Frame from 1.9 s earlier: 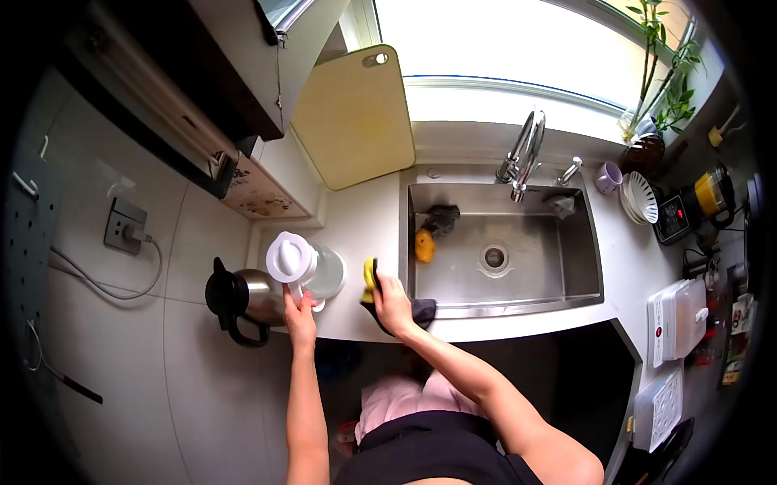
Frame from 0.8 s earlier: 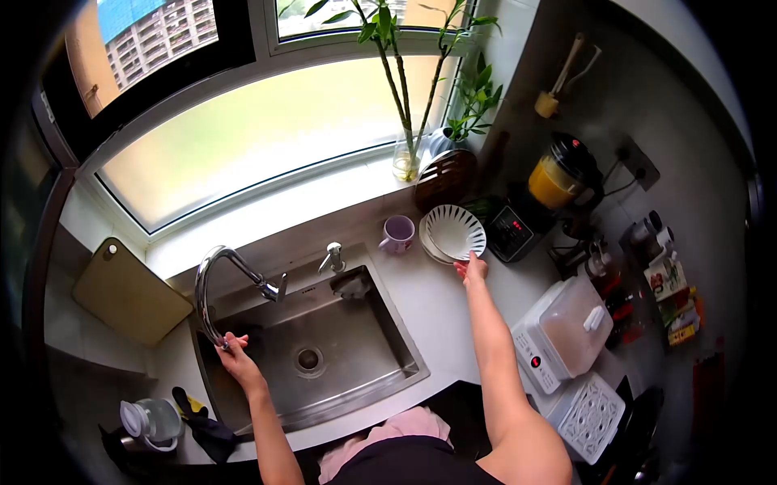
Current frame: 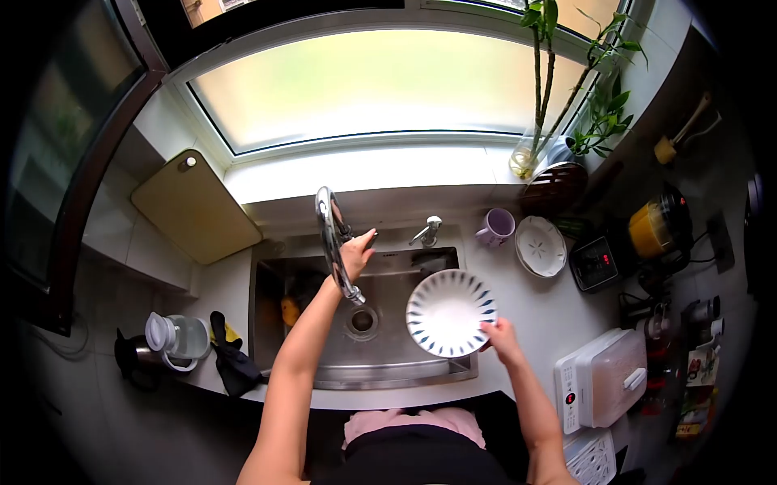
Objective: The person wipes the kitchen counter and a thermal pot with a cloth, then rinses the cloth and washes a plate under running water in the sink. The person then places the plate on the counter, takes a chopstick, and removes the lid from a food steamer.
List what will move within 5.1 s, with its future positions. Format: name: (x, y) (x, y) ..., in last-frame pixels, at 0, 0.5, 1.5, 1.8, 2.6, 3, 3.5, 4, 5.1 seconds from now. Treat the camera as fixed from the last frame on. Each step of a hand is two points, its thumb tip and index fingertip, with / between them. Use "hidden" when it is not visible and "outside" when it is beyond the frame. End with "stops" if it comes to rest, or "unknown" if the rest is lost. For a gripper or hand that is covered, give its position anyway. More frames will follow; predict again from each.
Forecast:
white bowl with blue stripes: (450, 313) (376, 324) (356, 313) (325, 311) (372, 300) (393, 298) (390, 305) (392, 301) (384, 308)
left hand: (372, 249)/(373, 228) (371, 249)/(370, 242) (348, 342)/(359, 333) (326, 343)/(332, 333) (369, 334)/(380, 318) (387, 333)/(395, 323) (373, 323)/(385, 316) (377, 324)/(389, 316) (367, 332)/(377, 320)
right hand: (482, 323)/(479, 325) (405, 332)/(403, 337) (386, 307)/(388, 312) (344, 288)/(349, 291) (395, 316)/(397, 301) (409, 322)/(413, 314) (413, 316)/(414, 307) (412, 320)/(415, 308) (398, 326)/(399, 320)

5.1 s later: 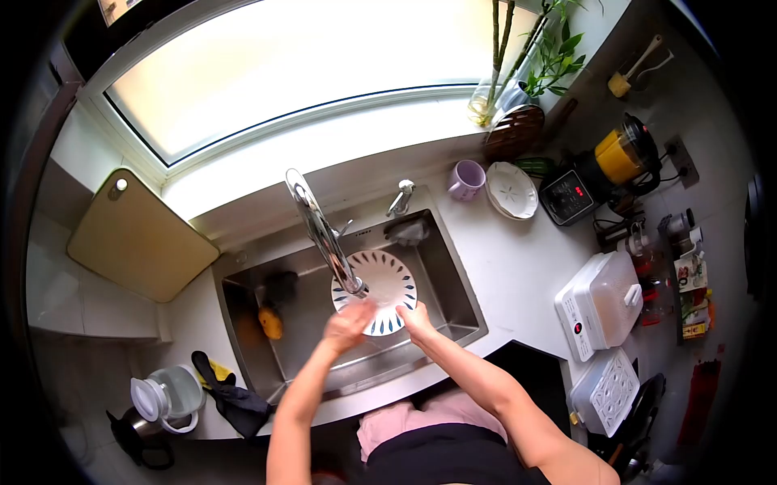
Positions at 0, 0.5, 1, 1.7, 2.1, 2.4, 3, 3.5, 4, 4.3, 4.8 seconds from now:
white bowl with blue stripes: (376, 291) (374, 286) (369, 299) (363, 296) (359, 288) (359, 291) (354, 311) (340, 318) (373, 315) (366, 307) (362, 317)
left hand: (366, 323)/(373, 306) (364, 317)/(374, 304) (362, 336)/(367, 316) (358, 329)/(364, 311) (369, 327)/(374, 311) (361, 327)/(367, 311) (340, 311)/(339, 313) (326, 286)/(318, 302) (366, 275)/(357, 272) (358, 273)/(354, 275) (368, 272)/(354, 267)
right hand: (395, 306)/(394, 299) (400, 300)/(401, 285) (392, 311)/(392, 302) (391, 301)/(391, 291) (388, 302)/(389, 293) (390, 295)/(390, 289) (366, 277)/(359, 276) (351, 307)/(350, 306) (375, 317)/(368, 312) stops

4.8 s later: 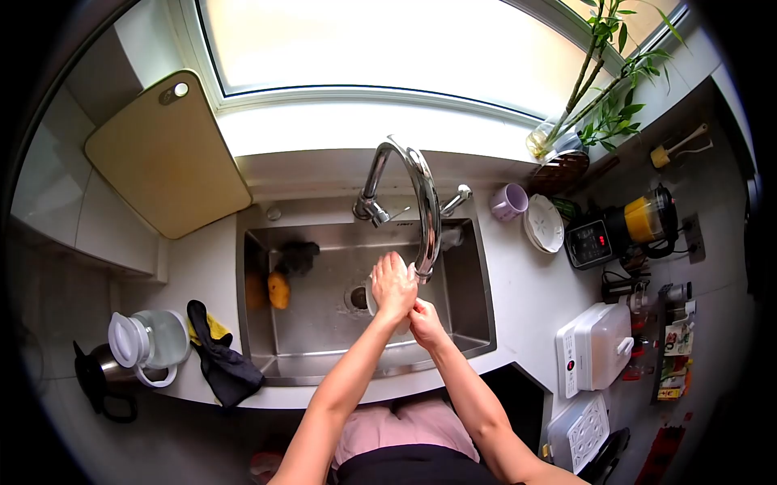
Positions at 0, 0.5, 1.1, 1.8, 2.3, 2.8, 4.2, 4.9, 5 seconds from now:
white bowl with blue stripes: (391, 306) (399, 297) (403, 307) (400, 280) (398, 301) (393, 276) (360, 283) (382, 269) (392, 274)
left hand: (411, 262)/(394, 254) (397, 254)/(392, 264) (406, 257)/(400, 264) (396, 259)/(386, 257) (389, 264)/(405, 280) (394, 267)/(376, 257) (364, 291)/(372, 282) (379, 270)/(386, 267) (388, 267)/(395, 266)
right hand: (400, 305)/(394, 299) (405, 306)/(398, 300) (406, 308)/(398, 302) (396, 305)/(390, 300) (410, 318)/(402, 312) (396, 300)/(389, 298) (385, 269)/(396, 260) (400, 288)/(409, 269) (408, 300)/(416, 275)

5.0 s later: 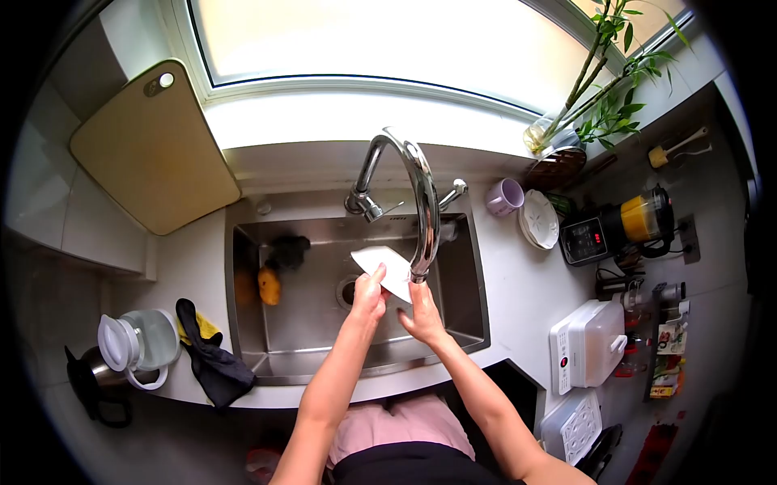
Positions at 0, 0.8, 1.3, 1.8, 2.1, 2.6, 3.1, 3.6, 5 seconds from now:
white bowl with blue stripes: (385, 270) (382, 272) (397, 274) (402, 285) (401, 292) (415, 271) (409, 294) (405, 281) (408, 296)
left hand: (381, 263)/(389, 263) (384, 306)/(400, 289) (392, 317)/(406, 303) (379, 310)/(392, 301) (383, 322)/(397, 306) (401, 316)/(412, 306) (380, 308)/(392, 300) (384, 321)/(397, 301) (419, 263)/(409, 276)
right hand: (402, 298)/(410, 272) (416, 288)/(414, 273) (413, 300)/(416, 293) (430, 297)/(428, 293) (425, 307)/(425, 298) (424, 301)/(427, 293) (438, 303)/(431, 295) (426, 300)/(424, 291) (427, 306)/(425, 296)

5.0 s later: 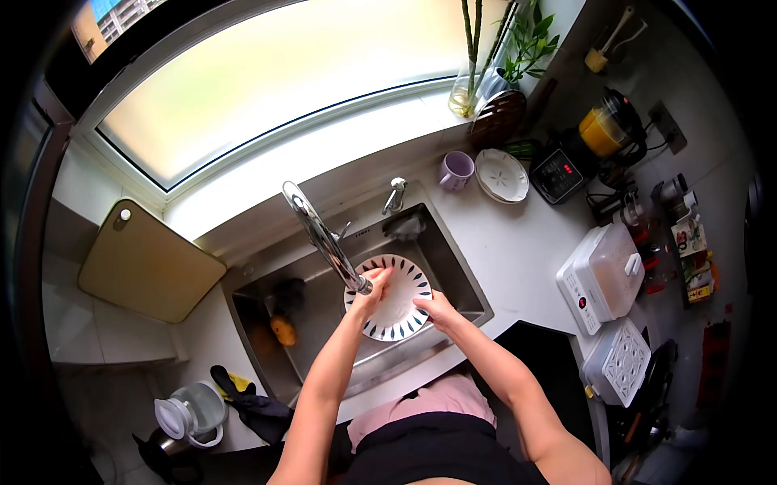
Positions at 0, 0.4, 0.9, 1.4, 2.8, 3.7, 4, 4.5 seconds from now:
white bowl with blue stripes: (391, 299) (366, 303) (378, 297) (343, 322) (362, 328) (385, 295) (381, 296) (386, 288)
left hand: (389, 267)/(384, 282) (382, 271)/(370, 285) (348, 292)/(336, 291) (323, 335)/(317, 329) (337, 318)/(333, 315) (370, 306)/(344, 294) (402, 306)/(394, 279) (405, 298)/(396, 273)
right hand: (412, 302)/(410, 293) (390, 306)/(386, 301) (403, 295)/(398, 288) (338, 219)/(339, 238) (328, 297)/(330, 293) (407, 298)/(400, 288) (410, 300)/(400, 287) (414, 291)/(405, 279)

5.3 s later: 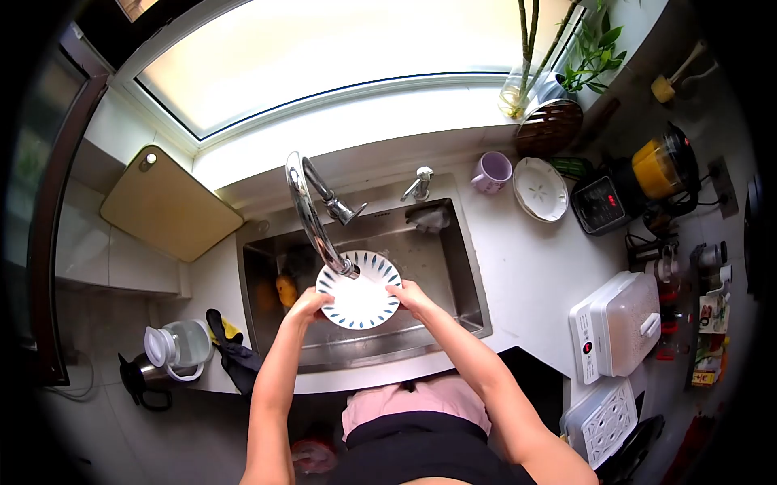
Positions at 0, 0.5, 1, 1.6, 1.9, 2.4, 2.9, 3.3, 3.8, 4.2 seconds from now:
white bowl with blue stripes: (359, 290) (401, 283) (386, 279) (395, 295) (425, 290) (444, 284) (512, 271) (510, 268) (530, 272) (530, 272)
left hand: (335, 299)/(338, 292) (385, 272)/(386, 268) (366, 280)/(365, 265) (377, 288)/(382, 275) (405, 297)/(405, 286) (405, 313)/(406, 306) (404, 296)/(397, 285) (445, 281)/(431, 272) (614, 307)/(612, 294) (627, 286)/(623, 275)
right hand: (386, 286)/(383, 288) (408, 253)/(408, 243) (357, 225)/(358, 204) (417, 294)/(417, 278) (456, 305)/(457, 293) (469, 304)/(469, 297) (511, 296)/(507, 294) (515, 292)/(511, 290) (626, 275)/(625, 267) (672, 218)/(673, 224)

